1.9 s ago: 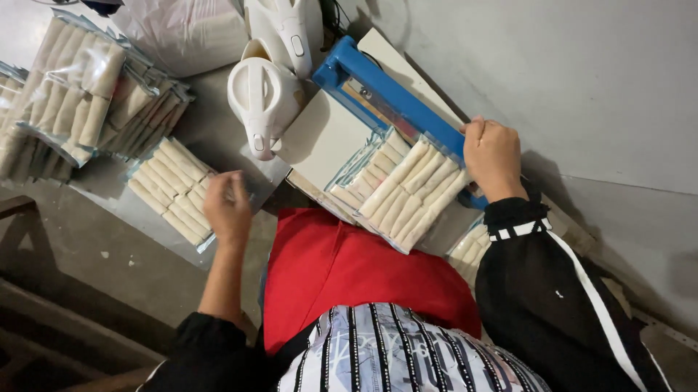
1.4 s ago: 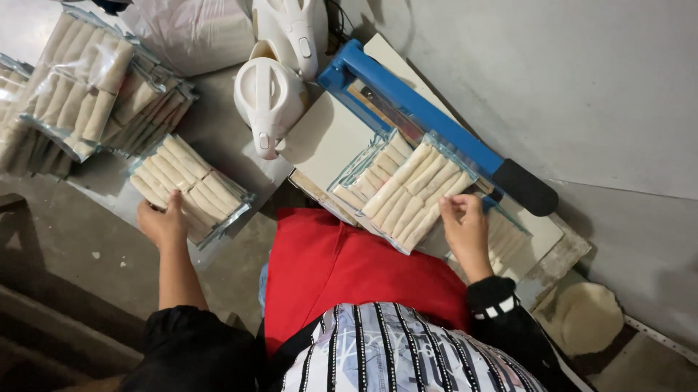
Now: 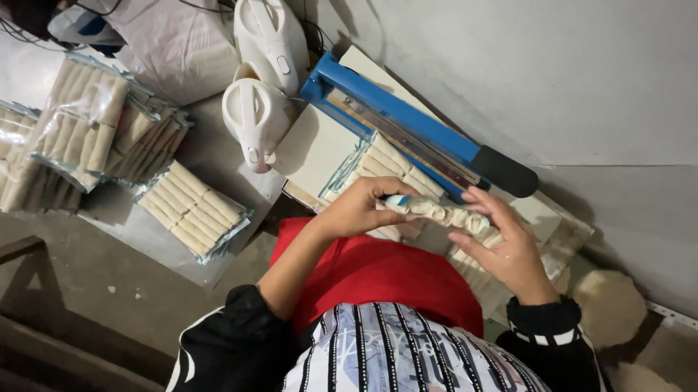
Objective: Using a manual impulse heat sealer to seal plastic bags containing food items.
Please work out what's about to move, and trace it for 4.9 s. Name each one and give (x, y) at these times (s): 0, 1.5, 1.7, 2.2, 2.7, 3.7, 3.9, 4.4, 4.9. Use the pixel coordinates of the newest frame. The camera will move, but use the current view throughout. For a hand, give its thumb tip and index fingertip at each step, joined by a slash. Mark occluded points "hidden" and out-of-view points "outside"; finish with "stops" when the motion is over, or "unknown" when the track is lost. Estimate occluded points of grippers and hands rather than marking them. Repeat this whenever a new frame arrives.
clear bag of spring rolls: (436, 215) (436, 212) (436, 216) (428, 217) (420, 217) (402, 196) (396, 194) (415, 189) (410, 183)
left hand: (414, 220)/(423, 196) (426, 201)/(449, 203) (423, 205)/(448, 205) (416, 203)/(430, 207) (425, 219)/(422, 213) (415, 157)/(410, 157) (413, 149)/(403, 151) (415, 137)/(408, 139) (434, 216)/(446, 182)
right hand: (456, 236)/(469, 192) (450, 217)/(458, 188) (451, 213)/(458, 199) (440, 212)/(446, 207) (419, 219)/(425, 210) (453, 188)/(456, 185) (447, 178)/(447, 176) (457, 163)/(471, 164) (452, 164)/(474, 158)

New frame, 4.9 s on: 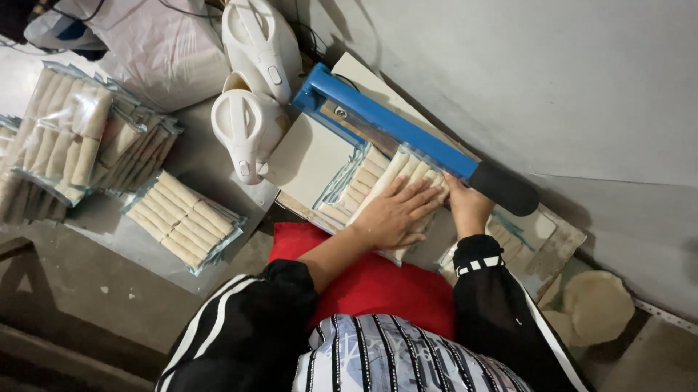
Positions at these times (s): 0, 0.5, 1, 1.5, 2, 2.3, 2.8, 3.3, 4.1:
blue impulse heat sealer: (399, 135) (393, 139) (383, 133) (382, 134) (385, 134) (376, 131) (377, 131) (397, 143) (397, 143)
clear bag of spring rolls: (404, 200) (399, 203) (396, 203) (398, 203) (398, 204) (395, 205) (397, 204) (402, 208) (487, 259)
left hand: (428, 235)/(440, 200) (423, 242)/(440, 202) (421, 241)/(441, 198) (420, 239)/(441, 198) (419, 241)/(441, 200) (419, 239)/(440, 199) (419, 239)/(442, 199) (423, 237)/(440, 194) (414, 266)/(426, 234)
right hand: (446, 176)/(468, 170) (492, 154)/(481, 162) (450, 136)/(450, 156) (449, 137)/(447, 158) (452, 129)/(447, 146) (439, 127)/(436, 146) (439, 128)/(439, 149) (516, 160)/(483, 154) (497, 265)/(493, 263)

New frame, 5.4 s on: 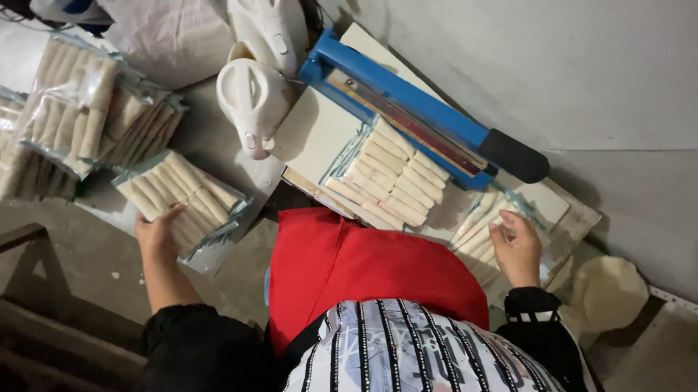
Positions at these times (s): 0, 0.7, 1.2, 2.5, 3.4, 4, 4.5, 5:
clear bag of spring rolls: (179, 200) (254, 197) (307, 192) (305, 200) (433, 187) (429, 183) (438, 191) (451, 184)
left hand: (183, 204)/(156, 207) (267, 223)/(254, 190) (312, 211)/(303, 197) (311, 219)/(298, 203) (415, 192)/(425, 164) (417, 163)/(427, 161) (431, 173)/(435, 170) (429, 199)/(444, 168)
right hand: (489, 227)/(502, 214) (458, 209)/(464, 193) (417, 202)/(439, 188) (356, 184)/(338, 161) (441, 213)/(451, 177) (436, 200)/(423, 164) (442, 205)/(431, 176) (468, 205)/(483, 175)

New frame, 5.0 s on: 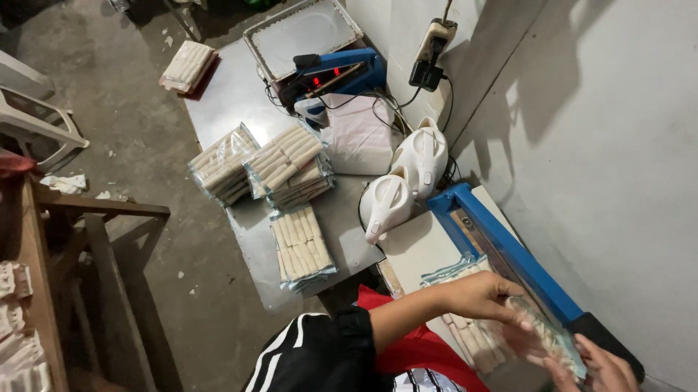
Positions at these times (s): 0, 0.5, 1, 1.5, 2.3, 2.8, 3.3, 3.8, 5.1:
blue impulse heat sealer: (515, 268) (515, 268) (515, 268) (515, 268) (515, 268) (515, 268) (515, 268) (515, 268) (501, 239)
clear bag of spring rolls: (539, 333) (536, 334) (542, 343) (529, 336) (533, 333) (496, 316) (501, 317) (509, 308) (498, 309)
left hand: (523, 326)/(541, 310) (531, 326)/(540, 318) (530, 332)/(538, 325) (530, 332)/(543, 321) (537, 296)/(545, 297) (517, 269)/(512, 268) (513, 265)/(509, 265) (521, 356)/(549, 325) (515, 348)/(545, 310)
right hand: (550, 362)/(572, 341) (565, 343)/(573, 351) (538, 354)/(552, 346) (550, 338)/(557, 344) (586, 361)/(589, 366) (554, 315)/(555, 320) (554, 314)/(559, 322) (584, 330)/(581, 331) (569, 269)/(560, 288)

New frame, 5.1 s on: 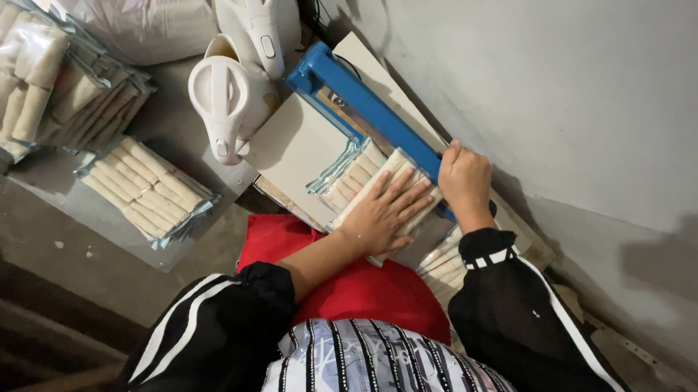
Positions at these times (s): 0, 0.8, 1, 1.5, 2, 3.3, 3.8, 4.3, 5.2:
blue impulse heat sealer: (377, 122) (374, 127) (370, 123) (380, 126) (398, 141) stops
clear bag of spring rolls: (388, 205) (389, 207) (384, 206) (394, 208) (484, 277) (484, 277) (484, 277) (473, 287) (484, 292)
stack of bagged spring rolls: (349, 176) (349, 176) (349, 176) (349, 176) (349, 176) (380, 200) (273, 166) (279, 169) (279, 169)
stack of bagged spring rolls: hidden hidden hidden hidden hidden (481, 279) (481, 279) (469, 288) (480, 293)
left hand: (409, 243)/(432, 197) (410, 247)/(432, 202) (414, 244)/(426, 199) (373, 248)/(396, 209) (312, 215)/(310, 197) (359, 187)/(329, 168) (257, 198)/(254, 205) (322, 272)/(308, 263) (459, 295)/(441, 262)
right hand: (453, 140)/(447, 160) (449, 135)/(440, 153) (442, 138)/(442, 147) (453, 134)/(438, 145) (427, 229)/(430, 228) (403, 216)/(408, 214) (320, 173)/(331, 135) (465, 293)/(495, 302) (473, 286)/(486, 280)

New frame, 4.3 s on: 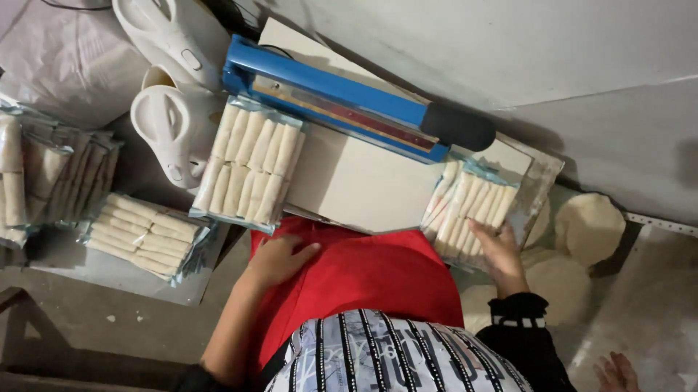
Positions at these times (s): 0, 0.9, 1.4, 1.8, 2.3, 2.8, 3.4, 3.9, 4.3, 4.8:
blue impulse heat sealer: (345, 100) (345, 100) (345, 100) (345, 100) (354, 99) (349, 104) (373, 111) (376, 115) (367, 130) (367, 130)
clear bag of spring rolls: (476, 213) (484, 212) (448, 220) (373, 182) (365, 194) stops
stack of bagged spring rolls: (471, 216) (480, 214) (448, 222) (374, 184) (364, 198) stops
clear bag of spring rolls: (249, 161) (249, 161) (249, 161) (249, 161) (249, 161) (249, 161) (249, 161) (249, 161) (254, 165) (345, 163)
left hand: (318, 246)/(308, 245) (466, 227)/(440, 202) (429, 225)/(417, 198) (351, 166)/(353, 140) (340, 230)/(307, 170) (333, 210)/(319, 155) (329, 211)/(316, 157) (342, 219)/(319, 157) (246, 153)/(206, 127) (318, 205)/(320, 166)
right hand: (470, 222)/(508, 223) (474, 212)/(489, 204) (446, 219)/(436, 213) (356, 209)/(349, 226) (403, 161)/(410, 125) (384, 164)/(400, 128) (395, 169)/(410, 131) (420, 174)/(426, 136) (411, 185)/(416, 151) (393, 217)/(418, 163)

